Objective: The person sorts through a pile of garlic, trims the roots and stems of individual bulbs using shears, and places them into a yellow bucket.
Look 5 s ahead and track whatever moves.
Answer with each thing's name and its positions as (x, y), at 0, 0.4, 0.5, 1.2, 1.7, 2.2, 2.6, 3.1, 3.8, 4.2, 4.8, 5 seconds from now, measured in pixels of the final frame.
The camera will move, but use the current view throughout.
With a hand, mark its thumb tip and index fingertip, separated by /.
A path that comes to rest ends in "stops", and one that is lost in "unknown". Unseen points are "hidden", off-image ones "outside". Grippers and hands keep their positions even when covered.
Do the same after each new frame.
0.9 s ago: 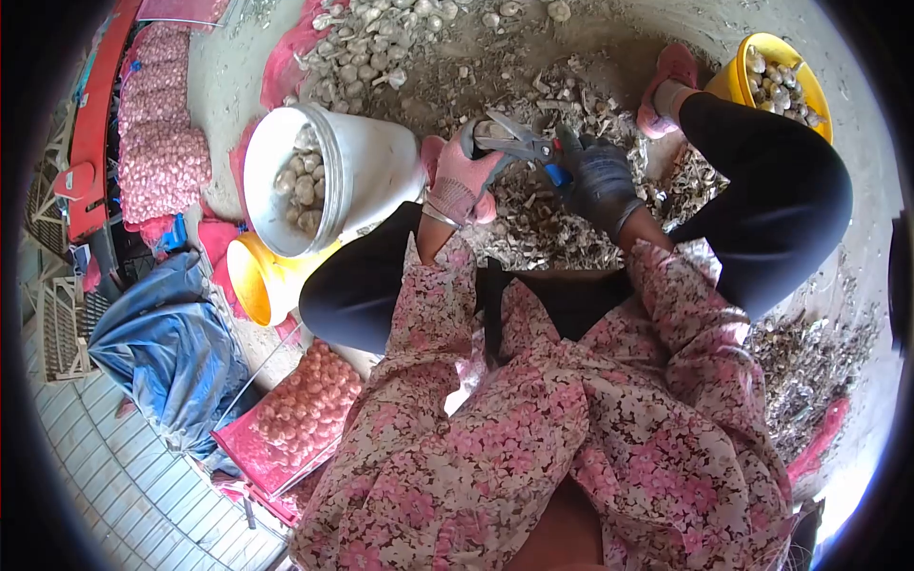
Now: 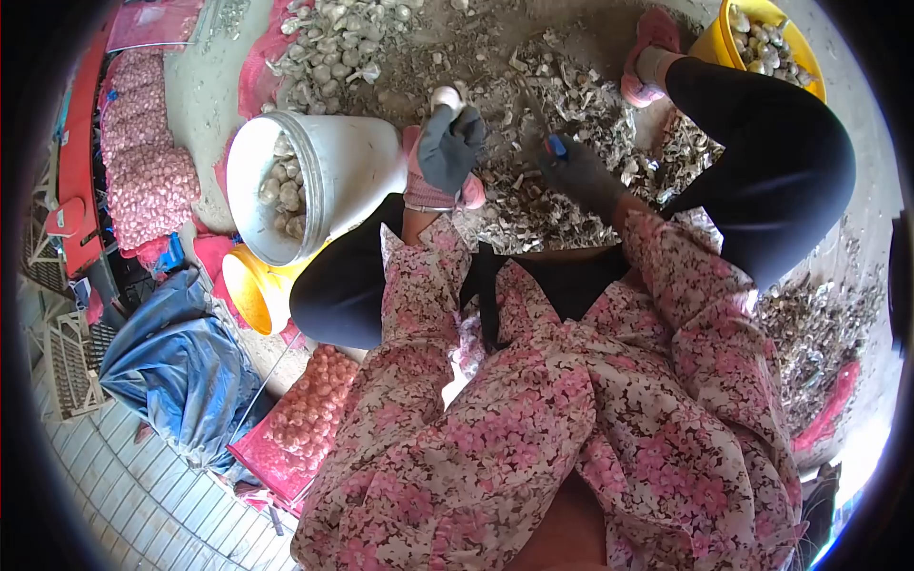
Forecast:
shears with blue and red handles: (548, 134) (534, 136) (537, 137) (560, 128) (570, 111) (521, 119) (537, 153) (556, 122) (563, 120) (567, 97) (532, 149) (538, 154)
white garlic bulb: (447, 100) (497, 111) (496, 111) hidden hidden hidden hidden hidden hidden hidden hidden hidden
white garlic bulb: outside outside outside outside (522, 10) (471, 89) (490, 134) (296, 155) hidden hidden hidden hidden
white garlic bulb: hidden hidden hidden outside outside outside outside outside outside outside (487, 125) (493, 132)
left hand: (451, 116)/(459, 101) (480, 121)/(507, 113) (480, 125)/(505, 117) outside (528, 16)/(522, 8) (489, 103)/(462, 76) (514, 153)/(486, 121) (297, 174)/(303, 136) outside outside (510, 150)/(482, 105) (510, 158)/(490, 118)
right hand: (533, 155)/(538, 150) (529, 167)/(519, 158) (539, 152)/(526, 150) (541, 127)/(532, 140) (547, 114)/(543, 127) (537, 145)/(554, 106) (554, 179)/(558, 159) (539, 137)/(541, 158) (546, 120)/(539, 134) (542, 107)/(553, 108) (540, 176)/(549, 147) (550, 184)/(553, 157)

